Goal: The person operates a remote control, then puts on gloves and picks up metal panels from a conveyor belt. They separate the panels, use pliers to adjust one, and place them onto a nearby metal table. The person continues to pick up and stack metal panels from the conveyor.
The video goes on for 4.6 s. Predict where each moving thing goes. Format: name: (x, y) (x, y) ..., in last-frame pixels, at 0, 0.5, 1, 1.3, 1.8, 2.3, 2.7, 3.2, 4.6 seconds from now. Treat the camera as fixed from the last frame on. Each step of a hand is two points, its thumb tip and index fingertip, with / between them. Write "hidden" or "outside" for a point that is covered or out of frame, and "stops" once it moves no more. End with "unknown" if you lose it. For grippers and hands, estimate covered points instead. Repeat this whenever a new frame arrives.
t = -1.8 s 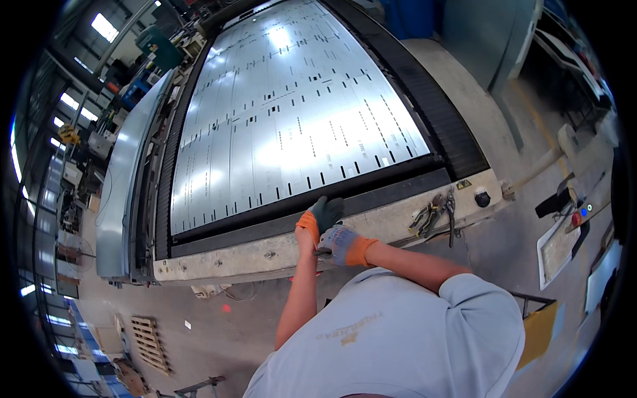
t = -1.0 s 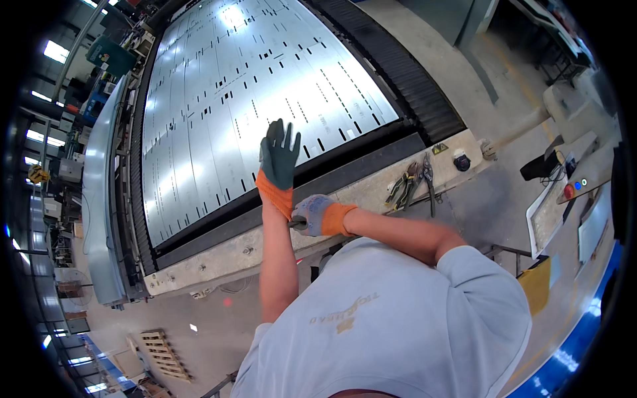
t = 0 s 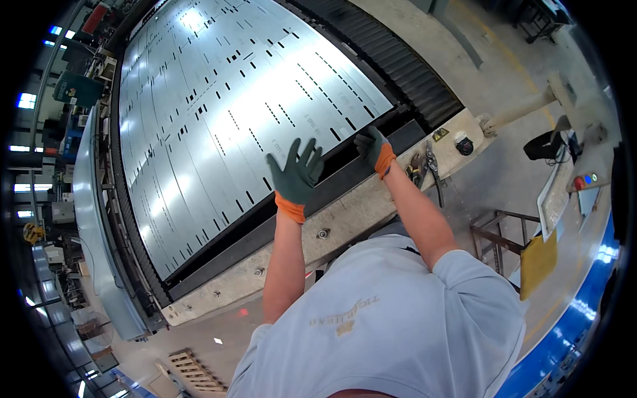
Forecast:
slotted metal panel: (333, 90) (333, 90) (323, 78) (326, 75) (314, 102) (299, 136) (281, 159) (282, 183) (277, 197)
slotted metal panel: (297, 101) (297, 101) (297, 101) (297, 101) (297, 101) (297, 101) (297, 101) (297, 101) (303, 68)
left hand: (268, 154)/(301, 137) (320, 133)/(329, 138) (322, 114)/(328, 125) (330, 100)/(338, 109) (313, 146)/(314, 147) (288, 164)/(288, 154) (274, 175)/(276, 177) (288, 214)/(292, 210) (282, 226)/(293, 220)
right hand: (371, 127)/(365, 130) (372, 122)/(368, 124) (363, 111)/(372, 120) (365, 110)/(364, 114) (359, 95)/(342, 108) (318, 145)/(321, 142) (298, 171)/(306, 157) (285, 171)/(294, 169) (331, 91)/(336, 90)

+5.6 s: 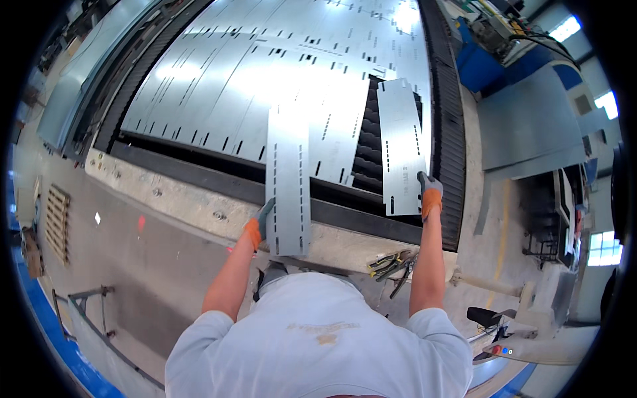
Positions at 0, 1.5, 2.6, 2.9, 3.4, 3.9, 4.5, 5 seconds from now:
slotted metal panel: (402, 147) (245, 199) (241, 203) (248, 197) stops
slotted metal panel: (338, 127) (340, 119) (332, 118) (343, 123) (354, 123) (344, 115) (336, 95) (353, 135)
left hand: (274, 199)/(288, 202) (240, 226)/(249, 226) (238, 227)/(247, 225) (239, 222)/(249, 222) (241, 221)/(251, 221) (239, 225)/(248, 224) (240, 224)/(249, 224) (250, 226)/(240, 232)
right hand: (421, 173)/(421, 180) (353, 131)/(354, 134) (343, 136)/(342, 141) (347, 154)/(353, 154) (353, 175)/(354, 162) (338, 139)/(339, 138) (345, 146)/(345, 145) (354, 152)/(353, 158)

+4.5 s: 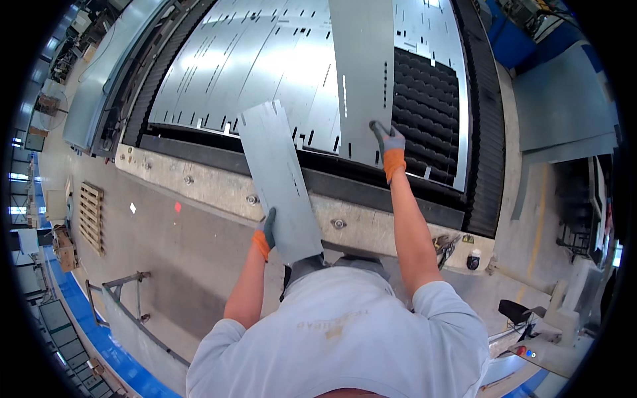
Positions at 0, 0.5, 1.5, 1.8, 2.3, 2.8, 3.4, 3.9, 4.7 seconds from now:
slotted metal panel: (364, 70) (387, 111) (381, 108) (382, 107) (375, 96) (382, 93) (373, 81) (380, 93) (354, 78)
left hand: (273, 208)/(282, 208) (283, 209)/(273, 216) (339, 149)/(351, 150) (338, 149)/(347, 148) (331, 149)/(342, 146) (335, 146)/(344, 145) (331, 148)/(343, 144) (333, 147)/(340, 155) (340, 74)/(340, 77)
right hand: (378, 123)/(379, 122) (389, 130)/(388, 136) (384, 121)/(380, 126) (384, 120)/(384, 125) (379, 117)/(373, 117) (379, 118)/(381, 117) (373, 112)/(374, 114) (377, 114)/(379, 114) (384, 176)/(396, 165)

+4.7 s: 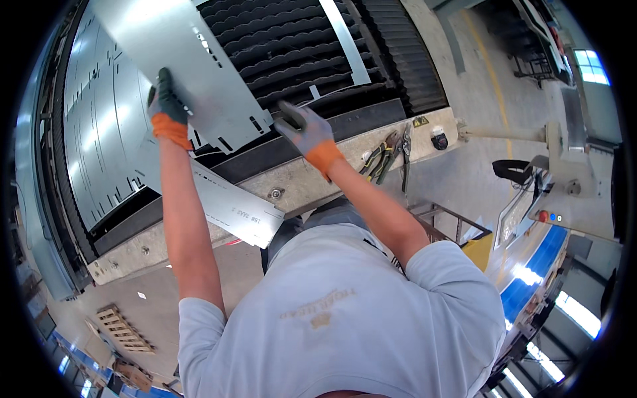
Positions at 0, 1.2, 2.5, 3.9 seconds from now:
slotted metal panel: (184, 60) (196, 63) (208, 64) (207, 73)
yellow-and-black-handled pliers: (381, 157) (318, 171) (253, 149) (245, 149)
left hand: (166, 70)/(173, 71) (168, 62)/(181, 66) (178, 58)/(191, 63) (181, 71)/(190, 79)
right hand: (277, 127)/(285, 105) (327, 184)/(317, 174) (250, 160)/(257, 138) (236, 157)/(247, 149)

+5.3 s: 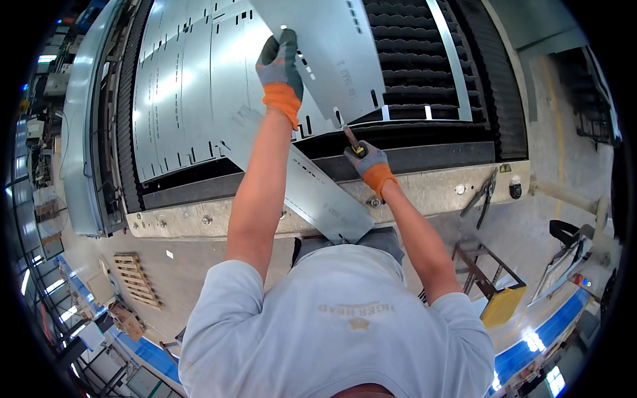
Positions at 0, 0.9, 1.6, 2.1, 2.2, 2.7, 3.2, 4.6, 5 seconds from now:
slotted metal panel: (326, 45) (233, 87) (270, 170) (286, 174) (290, 176) (297, 174) (300, 173) hidden hidden
slotted metal panel: hidden (313, 67) (313, 67) (313, 67) (313, 67) (318, 59) (257, 78) (246, 290) (255, 351)
yellow-and-black-handled pliers: (355, 145) (424, 186) (454, 190) (434, 202) stops
left hand: (291, 34)/(291, 35) (202, 98)/(211, 95) (258, 182)/(261, 180) (281, 193)/(282, 192) (288, 198)/(287, 200) (308, 218)/(307, 224) (320, 226)/(340, 220) (286, 289)/(282, 278) (279, 341)/(282, 326)
right hand: (346, 153)/(356, 153) (416, 173)/(414, 180) (449, 189)/(461, 188) (448, 145)/(456, 138) (412, 100)/(417, 90) (330, 62)/(337, 59) (298, 72)/(306, 67) (247, 242)/(252, 233) (243, 333)/(240, 323)

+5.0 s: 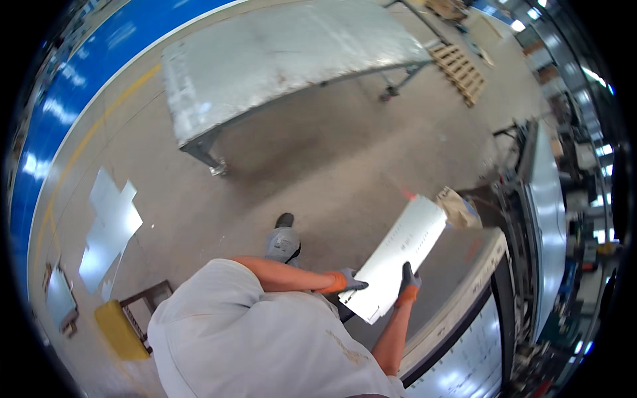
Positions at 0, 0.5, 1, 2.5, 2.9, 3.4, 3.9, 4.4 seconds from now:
slotted metal panel: (395, 259) (282, 110) (266, 64) (232, 49) (234, 54) hidden hidden hidden
slotted metal panel: (411, 379) (411, 379) (411, 379) (411, 379) (411, 379) (411, 379) (411, 379) (429, 361)
left hand: (368, 285)/(361, 278) (290, 154)/(296, 160) (265, 100)/(274, 108) (230, 108)/(229, 96) (262, 109)/(259, 104) (365, 160)/(358, 157) (459, 198)/(457, 195) (446, 234)/(445, 231)
right hand: (408, 262)/(409, 260) (296, 107)/(297, 110) (283, 73)/(278, 80) (326, 189)/(325, 197) (343, 220)/(338, 228) (407, 265)/(398, 265) (439, 348)/(431, 352) (433, 370)/(424, 374)

